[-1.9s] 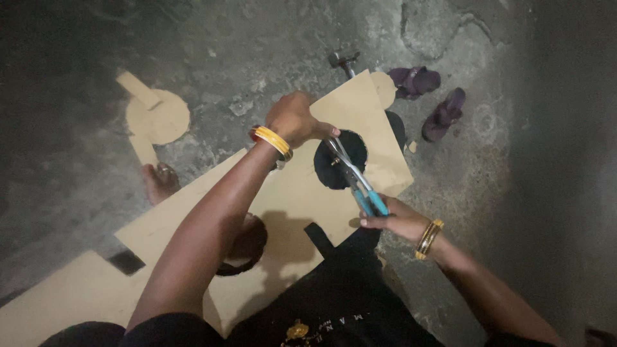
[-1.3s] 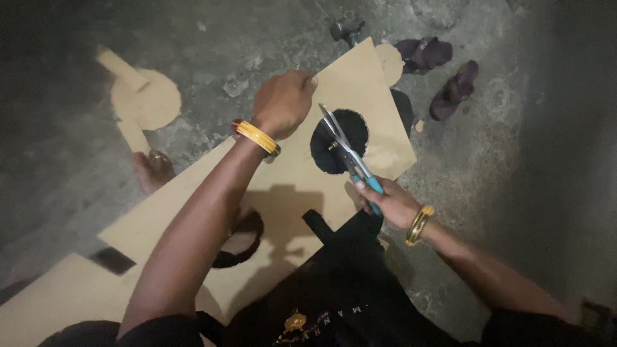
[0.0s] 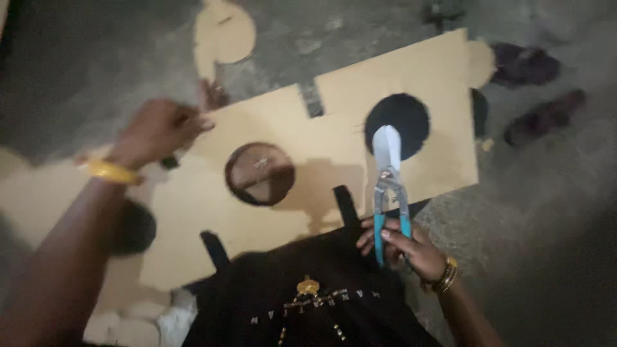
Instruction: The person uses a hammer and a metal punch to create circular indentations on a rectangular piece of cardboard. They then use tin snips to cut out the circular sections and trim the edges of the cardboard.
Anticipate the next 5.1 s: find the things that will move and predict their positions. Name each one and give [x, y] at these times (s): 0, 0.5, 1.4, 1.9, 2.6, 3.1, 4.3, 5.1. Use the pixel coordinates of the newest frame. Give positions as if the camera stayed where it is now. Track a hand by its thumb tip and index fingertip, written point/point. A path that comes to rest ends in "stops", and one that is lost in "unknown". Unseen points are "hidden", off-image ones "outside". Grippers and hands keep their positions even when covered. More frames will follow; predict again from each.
tin snips with teal handles: [389, 188] [390, 167] [386, 155] [385, 157] [390, 166] [375, 168] [385, 162] [388, 148]
cardboard strip with three round holes: [262, 175] [357, 143] [361, 144] [361, 145] [362, 141] [363, 145] [363, 142] [354, 137]
left hand: [215, 118]/[202, 126] [323, 85]/[310, 89] [325, 90]/[310, 92] [326, 97]/[311, 98] [327, 90]/[312, 92] [327, 92]/[310, 96] [332, 89]/[318, 93] [332, 85]/[323, 89]
right hand: [386, 231]/[364, 224] [388, 214]/[379, 210] [392, 191]/[386, 190] [385, 183]/[384, 186] [388, 196]/[386, 213] [377, 198]/[377, 204] [385, 182]/[385, 188] [380, 169]/[385, 170]

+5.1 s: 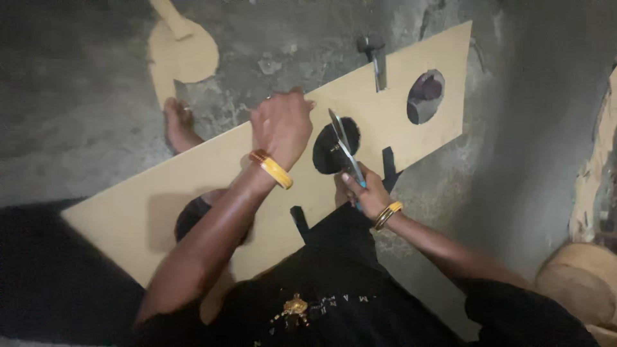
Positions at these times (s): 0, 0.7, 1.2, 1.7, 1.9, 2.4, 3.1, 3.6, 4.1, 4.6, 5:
tin snips with teal handles: [347, 157] [354, 194] [322, 184] [310, 193] [314, 191] [311, 183] [313, 185] [315, 195] [297, 199] stops
cardboard strip with three round holes: [333, 148] [327, 145] [376, 98] [375, 104] [377, 104] [378, 105] [370, 106] stops
left hand: [311, 104]/[301, 108] [206, 142]/[182, 136] [264, 109]/[238, 111] [254, 119]/[247, 128] [256, 119]/[249, 128] [256, 126]/[252, 121] [250, 133]/[241, 130] [247, 123]/[248, 127] [249, 122]/[242, 128] [267, 147]/[244, 124] [260, 140]/[252, 129]
right hand: [344, 176]/[345, 176] [360, 210]/[356, 225] [330, 221]/[328, 227] [328, 230]/[326, 226] [330, 229]/[330, 227] [326, 216]/[321, 222] [322, 218]/[321, 206] [334, 236]/[329, 240] [313, 237]/[311, 240] [314, 236]/[322, 242] [313, 231]/[305, 231]

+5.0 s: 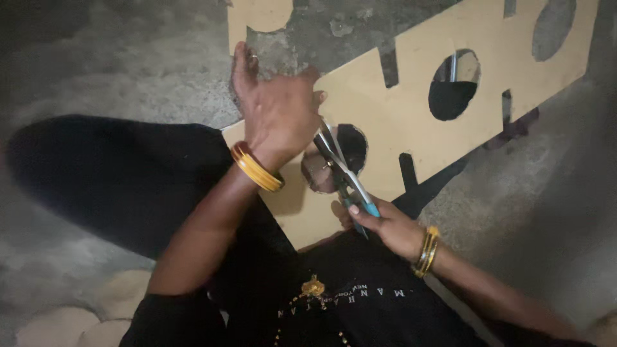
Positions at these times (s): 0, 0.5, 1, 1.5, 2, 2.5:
tin snips with teal handles: [344, 175] [352, 169] [363, 161] [371, 129] [357, 150] [341, 132]
cardboard strip with three round holes: [452, 87] [429, 85] [436, 82] [406, 44] [199, 36] outside
left hand: [320, 97]/[313, 84] [316, 95]/[315, 94] [323, 103]/[306, 58] [287, 72]/[275, 55] unknown
right hand: [351, 209]/[342, 209] [347, 193]/[344, 196] [367, 182]/[355, 184] [344, 126]/[341, 134] [365, 179]/[364, 189] [345, 160]/[342, 164]

